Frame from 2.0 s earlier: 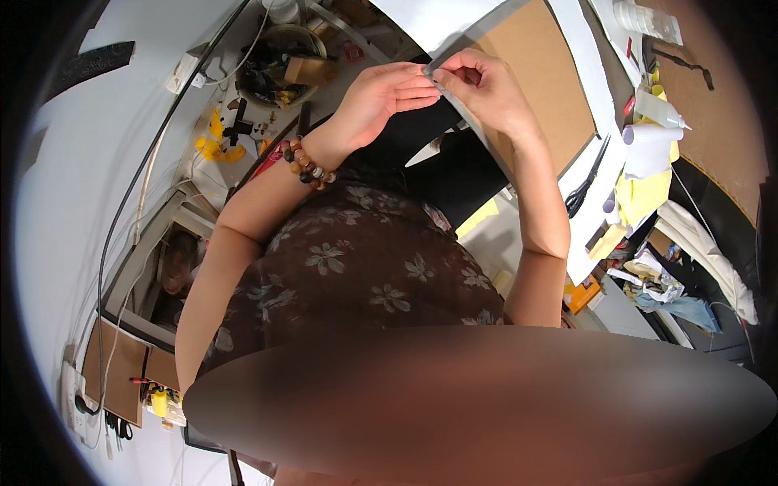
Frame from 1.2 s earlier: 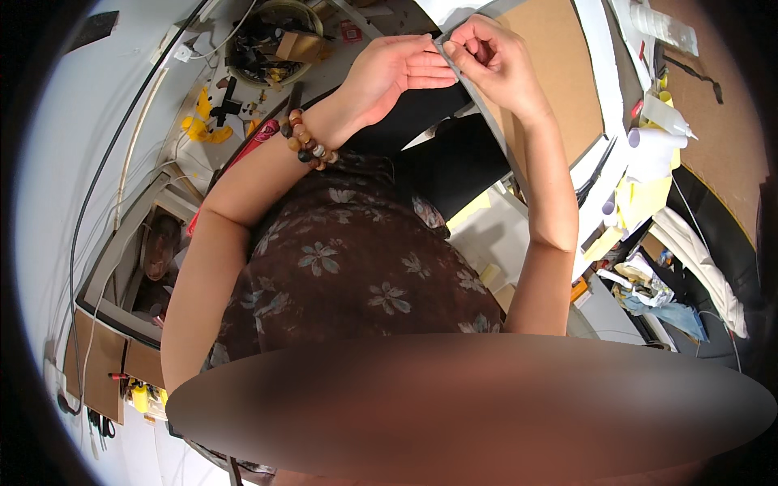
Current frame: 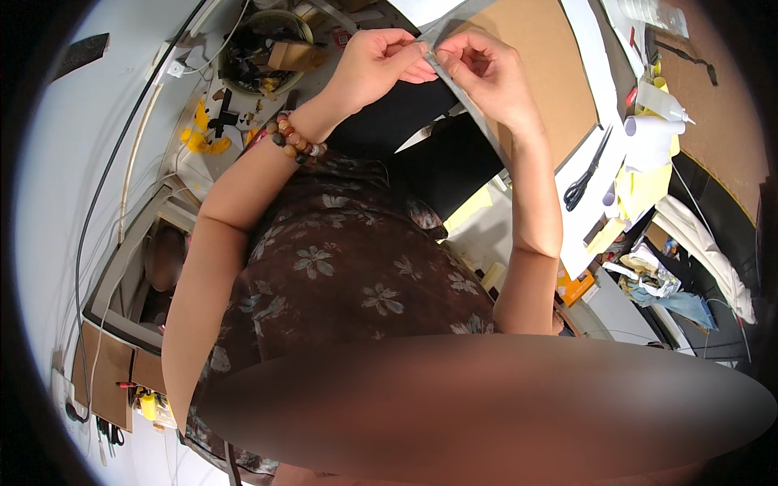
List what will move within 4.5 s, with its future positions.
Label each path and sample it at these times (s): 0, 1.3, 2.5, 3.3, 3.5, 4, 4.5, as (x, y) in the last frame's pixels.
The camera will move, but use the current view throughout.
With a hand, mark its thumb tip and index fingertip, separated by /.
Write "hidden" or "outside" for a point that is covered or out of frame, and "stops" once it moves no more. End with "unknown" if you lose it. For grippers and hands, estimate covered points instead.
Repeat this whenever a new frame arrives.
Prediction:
right hand: (440, 58)/(442, 57) (426, 57)/(436, 57) (438, 71)/(440, 65) (434, 76)/(441, 68) (447, 71)/(451, 68) (434, 66)/(440, 61) (437, 61)/(445, 59)

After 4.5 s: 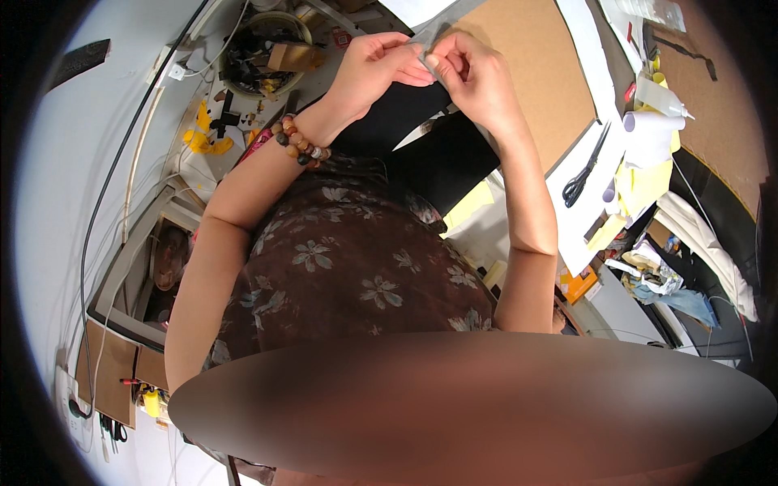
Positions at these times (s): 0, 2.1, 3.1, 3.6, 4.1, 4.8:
gray fabric-covered cardboard panel: (525, 70) (553, 77) (567, 57) (565, 65) (567, 66) (577, 57)
black and bronze iron: hidden (661, 9) (508, 53) (517, 60) (525, 63) (551, 60)
left hand: (417, 50)/(421, 57) (421, 26)/(461, 62) (394, 20)/(458, 41) (398, 25)/(463, 61) (388, 39)/(467, 65) (437, 43)/(484, 60)

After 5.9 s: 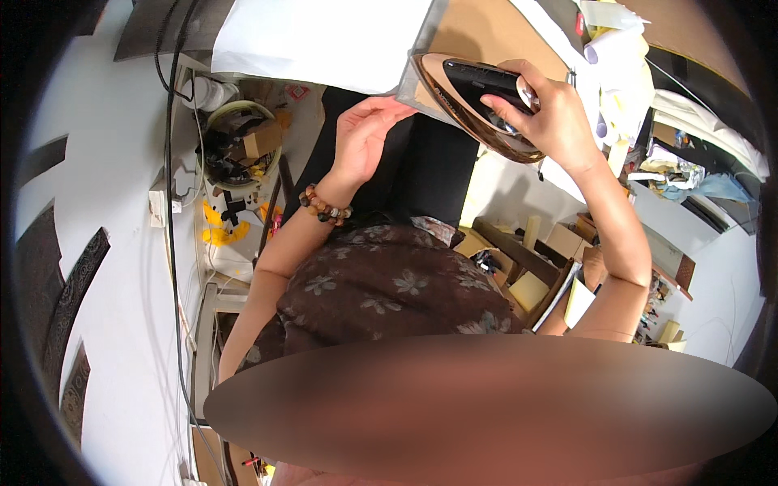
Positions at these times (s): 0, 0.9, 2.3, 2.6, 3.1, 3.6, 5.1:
gray fabric-covered cardboard panel: (490, 46) (660, 156) (650, 242) (669, 234) (700, 258) (700, 272) (669, 166)
black and bronze iron: (480, 100) (719, 258) (726, 272) (686, 329) (686, 290) (656, 241) (689, 243)
left hand: (383, 108)/(399, 102) (678, 125)/(669, 112) (685, 268)/(663, 242) (733, 232)/(714, 214) (740, 285)/(730, 266) (749, 286)/(738, 266) (725, 196)/(704, 173)
right hand: (491, 101)/(505, 70) (715, 305)/(737, 282) (736, 352)/(743, 332) (667, 393)/(680, 360) (685, 335)/(691, 309) (672, 279)/(673, 250) (714, 266)/(714, 246)

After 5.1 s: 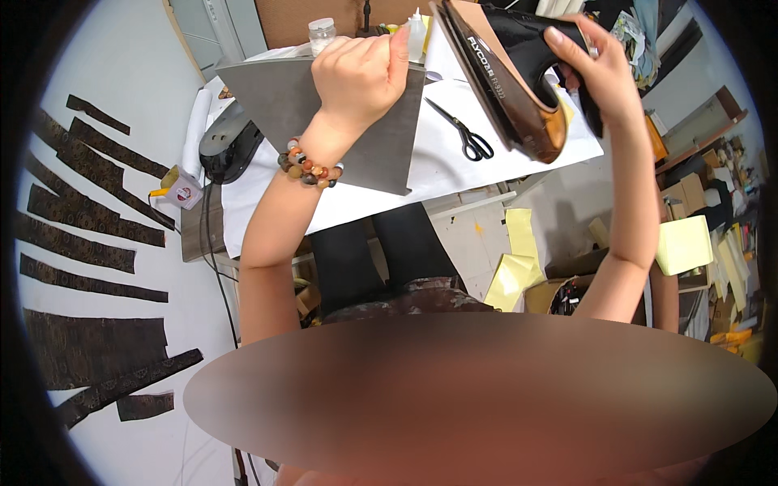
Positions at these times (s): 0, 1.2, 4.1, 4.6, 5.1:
gray fabric-covered cardboard panel: (334, 115) (356, 111) (354, 119) (363, 111) (354, 122)
black and bronze iron: (517, 70) (555, 87) hidden (562, 88) (488, 92)
left hand: (406, 33)/(387, 60) (417, 82)/(372, 30) (407, 73)/(349, 7) (427, 67)/(387, 14) (405, 54)/(388, 49)
right hand: (546, 35)/(543, 30) outside/(488, 15) unknown

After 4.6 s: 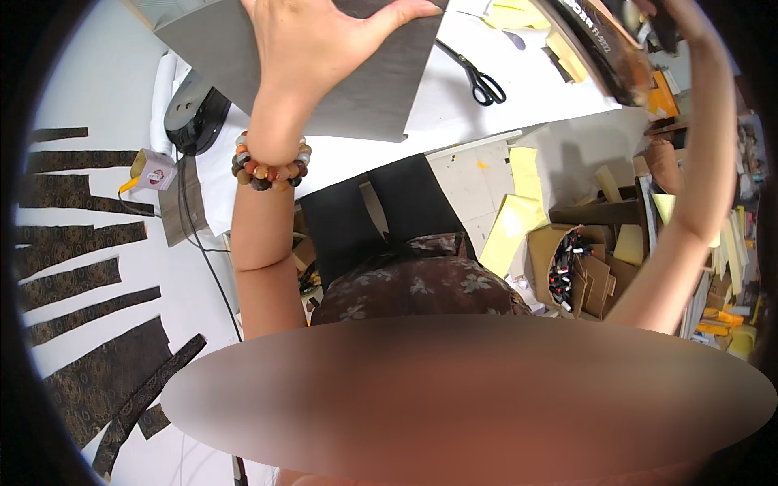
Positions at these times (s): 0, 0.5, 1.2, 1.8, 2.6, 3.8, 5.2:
gray fabric-covered cardboard panel: (328, 61) (319, 75) (308, 75) (309, 104) (327, 149) (339, 149) (337, 147)
black and bronze iron: (602, 43) (491, 32) (508, 20) (585, 66) (162, 105) hidden hidden
left hand: (412, 0)/outside outside outside (306, 172)/(308, 162) (317, 239)/(311, 229) (298, 198)/(315, 197) (281, 205)/(303, 208)
right hand: outside outside (614, 12)/(570, 7) (656, 92)/(635, 91) (168, 53)/(148, 48) (471, 384)/(490, 306) (491, 367)/(523, 309)

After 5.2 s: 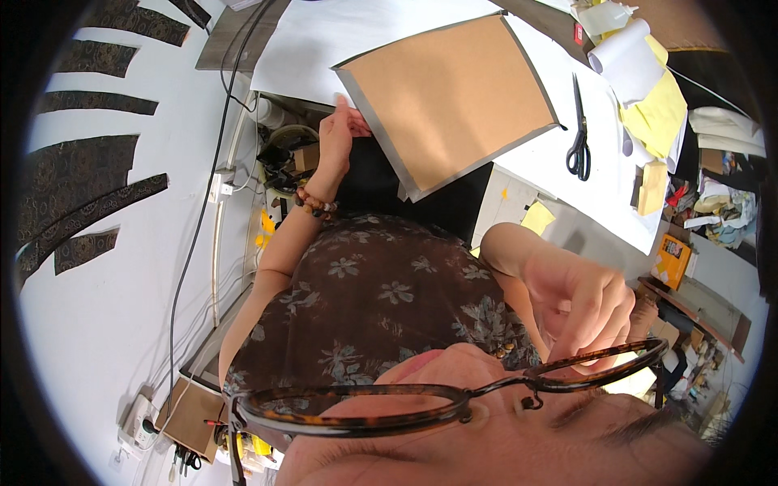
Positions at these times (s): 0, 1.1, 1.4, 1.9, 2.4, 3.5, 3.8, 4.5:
gray fabric-covered cardboard panel: (447, 97) (452, 102) (451, 92) (459, 91) (446, 96) (454, 82) (529, 71) (586, 126)
black scissors: (580, 134) (580, 134) (580, 134) (580, 134) (576, 107) (585, 129) stops
left hand: (353, 101)/(369, 120) (370, 138)/(374, 124) (367, 132)/(371, 122) (382, 139)/(390, 139) (374, 140)/(379, 135) (399, 120)/(401, 112) (481, 132)/(495, 73) (529, 170)/(587, 148)
right hand: (568, 372)/(576, 340) (575, 362)/(571, 346) (577, 375)/(567, 354) (606, 124)/(609, 125) (578, 113)/(582, 101) (417, 94)/(417, 91) (492, 166)/(502, 136) (534, 193)/(556, 199)

